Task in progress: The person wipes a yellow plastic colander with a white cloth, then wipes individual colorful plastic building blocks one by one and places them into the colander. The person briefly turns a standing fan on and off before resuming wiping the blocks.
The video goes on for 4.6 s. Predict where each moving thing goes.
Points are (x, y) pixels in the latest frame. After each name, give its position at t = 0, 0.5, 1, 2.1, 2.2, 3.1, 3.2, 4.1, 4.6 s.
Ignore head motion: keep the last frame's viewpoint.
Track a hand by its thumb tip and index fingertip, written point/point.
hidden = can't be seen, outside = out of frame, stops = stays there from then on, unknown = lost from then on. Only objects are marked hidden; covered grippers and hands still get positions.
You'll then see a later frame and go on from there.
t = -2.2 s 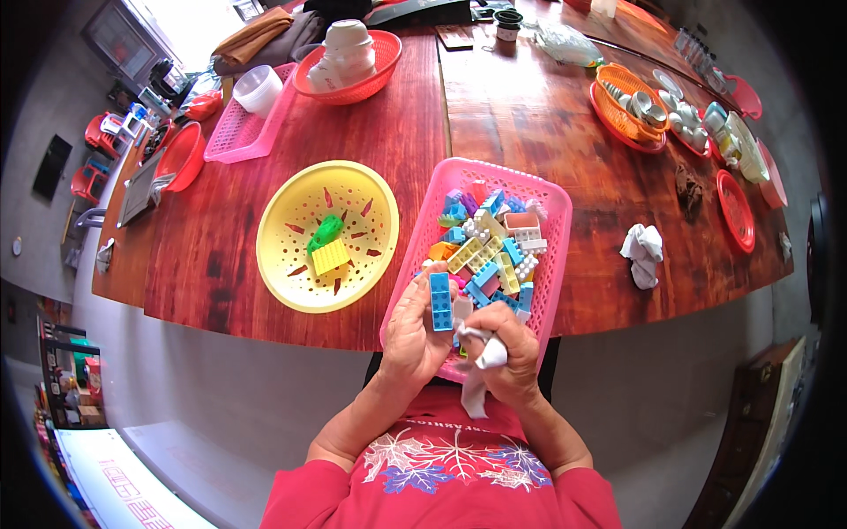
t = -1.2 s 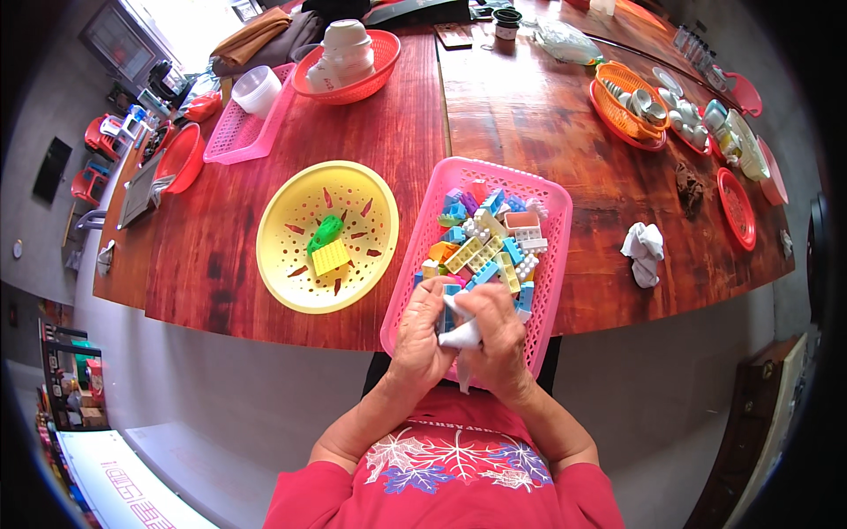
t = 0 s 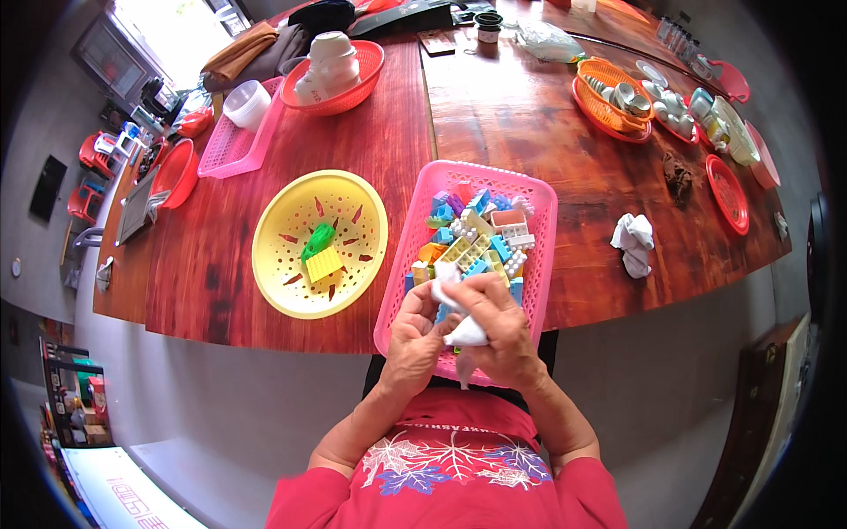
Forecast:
white cloth: (461, 321) (460, 326) (460, 372) (529, 341) (528, 341) (516, 333) (515, 325) (485, 317) (472, 331)
long blue building block: (443, 309) (439, 302) (420, 304) (350, 271) (344, 268) stops
long cream building block: (453, 253) (453, 253) (453, 253) (453, 253) (453, 253) (455, 246) (458, 250) (460, 291) (452, 281)
left hand: (458, 319)/(443, 282) (441, 309)/(440, 281) (407, 292)/(426, 273) (359, 259)/(350, 248) (406, 265)/(401, 254) (453, 266)/(445, 240) (460, 271)/(455, 243) (442, 275)/(462, 257) (441, 277)/(459, 267)
right hand: (458, 331)/(454, 287) (463, 333)/(457, 281) (456, 376)/(441, 339) (532, 331)/(529, 297) (531, 331)/(527, 298) (513, 321)/(515, 289) (512, 308)/(515, 275) (475, 310)/(475, 285) (468, 329)/(462, 296)

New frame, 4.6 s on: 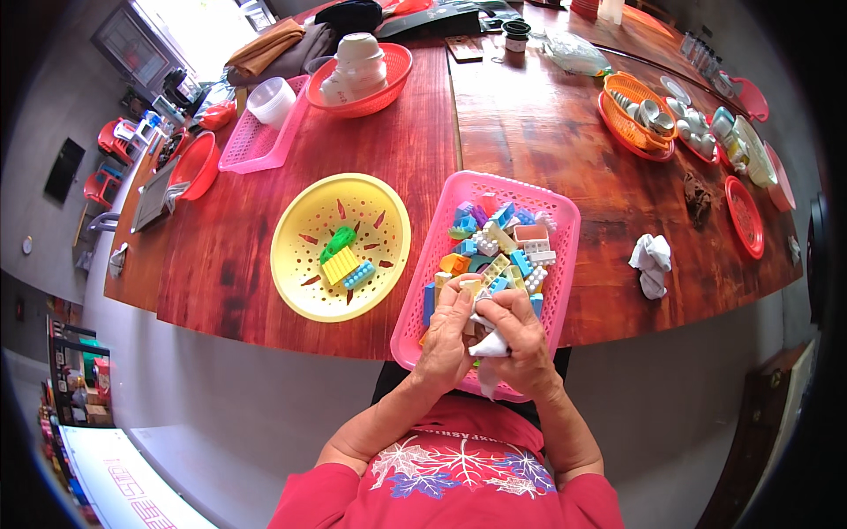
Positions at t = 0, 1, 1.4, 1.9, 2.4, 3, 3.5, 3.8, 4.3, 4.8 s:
white cloth: (487, 344) (524, 329) (497, 357) (494, 321) (470, 336) (461, 318) (496, 324) (495, 314) (463, 323) (467, 313)
long cream building block: (471, 294) (482, 320) (453, 303) (468, 306) hidden hidden hidden hidden hidden hidden
left hand: (460, 289)/(478, 279) (494, 330)/(477, 292) (473, 310)/(462, 281) (461, 300)/(469, 289) (454, 295)/(471, 284) (443, 297)/(463, 281) (474, 313)/(476, 290) (479, 327)/(481, 306) (453, 301)/(457, 288) (460, 300)/(469, 278)
right hand: (483, 341)/(480, 309) (511, 316)/(510, 280) (489, 348)/(496, 310) (493, 319)/(507, 266) (475, 355)/(474, 323) (464, 333)/(465, 299) (490, 336)/(493, 313) (488, 311)/(492, 293) (467, 342)/(466, 308) (475, 319)/(482, 288)

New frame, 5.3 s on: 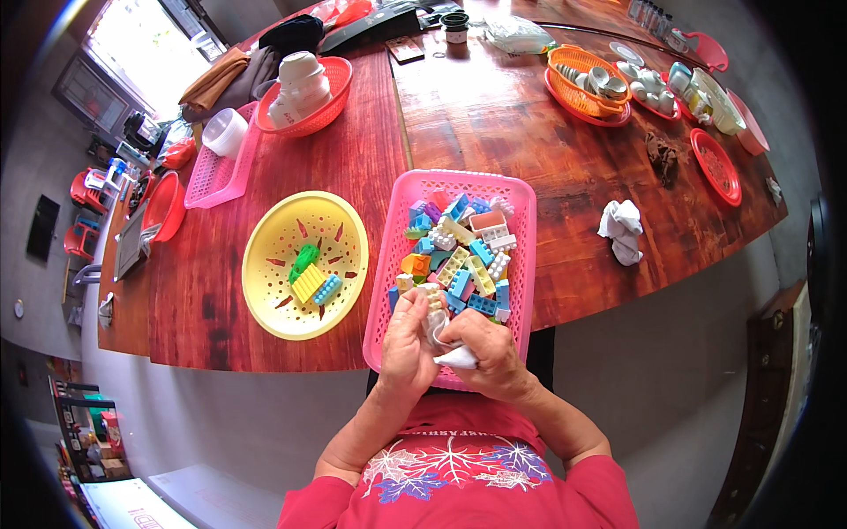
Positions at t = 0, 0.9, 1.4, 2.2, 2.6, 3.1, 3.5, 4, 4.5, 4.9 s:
white cloth: (447, 344) (464, 327) (440, 350) (454, 355) (509, 330) (514, 330) (515, 328) (450, 319) (465, 285) (447, 325)
long cream building block: (433, 299) (426, 313) (424, 307) (362, 288) (287, 283) (298, 296) stops
left hand: (413, 300)/(424, 285) (406, 299)/(427, 281) (400, 298)/(428, 288) (354, 277)/(357, 265) (293, 278)/(280, 264) (432, 271)/(428, 268) (445, 262)/(437, 260) (438, 282)/(445, 272) (440, 297)/(451, 280) (431, 296)/(433, 275)
right hand: (445, 354)/(446, 334) (460, 327)/(457, 307) (435, 354)/(435, 334) (448, 355)/(449, 336) (503, 328)/(506, 313) (506, 326)/(510, 312) (507, 327)/(511, 311) (445, 317)/(451, 298) (470, 285)/(476, 266) (444, 344)/(437, 312)

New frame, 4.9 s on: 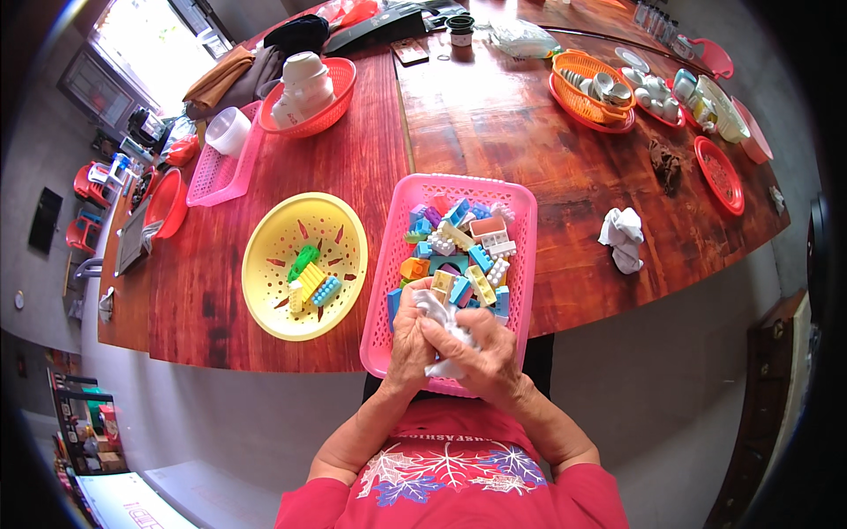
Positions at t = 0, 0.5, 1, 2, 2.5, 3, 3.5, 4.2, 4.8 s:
white cloth: (443, 331) (443, 320) (442, 323) (480, 303) (460, 349) (455, 335) (463, 315) (451, 337) (439, 333)
long cream building block: (442, 284) (433, 303) (427, 297) (451, 292) (432, 294) (434, 298) (429, 311) (422, 302) (419, 286)
left hand: (429, 301)/(431, 280) (424, 300)/(428, 290) (422, 301)/(436, 275) (449, 302)/(456, 275) (433, 293)/(442, 274) (437, 300)/(440, 282) (415, 294)/(437, 276) (418, 308)/(425, 286) (408, 296)/(426, 276)
right hand: (440, 350)/(434, 318) (443, 342)/(443, 292) (450, 334)/(449, 301) (464, 318)/(480, 290) (450, 351)/(450, 335) (455, 341)/(447, 314) (458, 328)/(452, 303) (441, 342)/(433, 317) (439, 346)/(437, 317)

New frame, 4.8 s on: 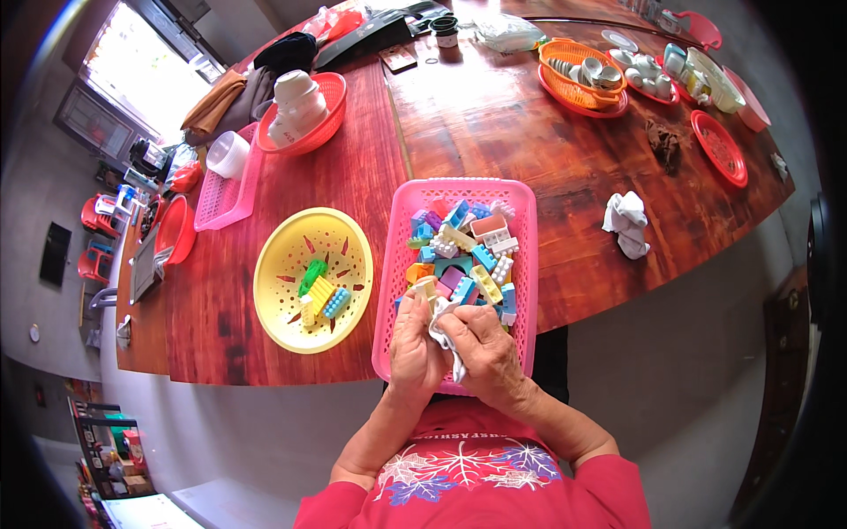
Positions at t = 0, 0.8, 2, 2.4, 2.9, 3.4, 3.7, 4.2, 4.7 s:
white cloth: (446, 336) (488, 301) (446, 309) (468, 343) (515, 320) (511, 322) (506, 321) (431, 310) (479, 318)
long cream building block: (422, 291) (449, 326) (445, 338) (402, 302) (323, 302) (337, 312) stops
left hand: (413, 302)/(429, 280) (467, 336)/(460, 311) (424, 321)/(436, 296) (400, 307)/(399, 282) (330, 295)/(309, 281) (428, 303)/(417, 292) (424, 304)/(415, 289) (425, 302)/(432, 288) (402, 301)/(424, 293)
right hand: (448, 348)/(442, 320) (475, 305)/(476, 288) (455, 336)/(442, 322) (476, 361)/(465, 349) (514, 331)/(509, 317) (513, 335)/(509, 322) (509, 336)/(507, 319) (438, 334)/(431, 315) (477, 340)/(473, 325)

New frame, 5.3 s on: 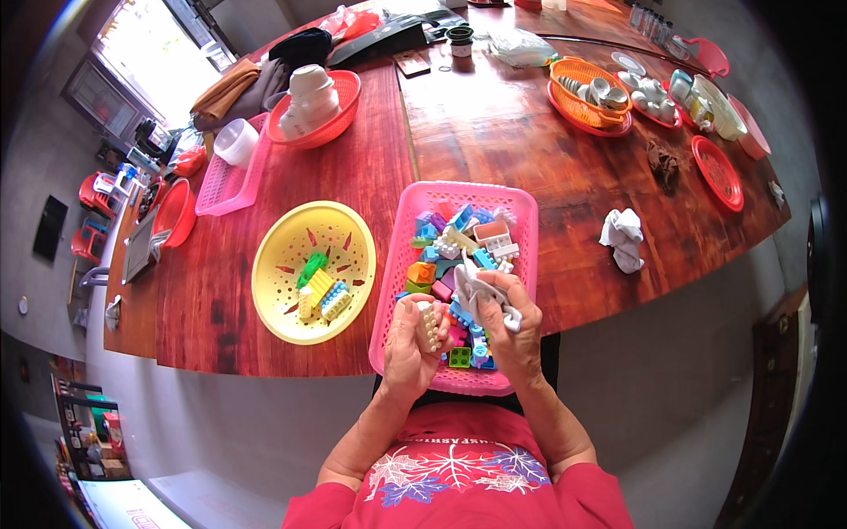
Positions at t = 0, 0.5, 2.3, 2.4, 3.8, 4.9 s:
white cloth: (482, 294) (446, 364) (434, 296) (432, 295) (452, 336) (444, 352)
left hand: (408, 303)/(432, 300) (397, 293)/(421, 289) (399, 286)/(427, 276) (399, 288)/(426, 277) (412, 294)/(433, 284) (401, 297)/(420, 287)
right hand: (471, 305)/(470, 287) (446, 368)/(440, 347) (444, 316)/(436, 293) (443, 320)/(432, 295) (445, 343)/(439, 323) (436, 353)/(431, 335)

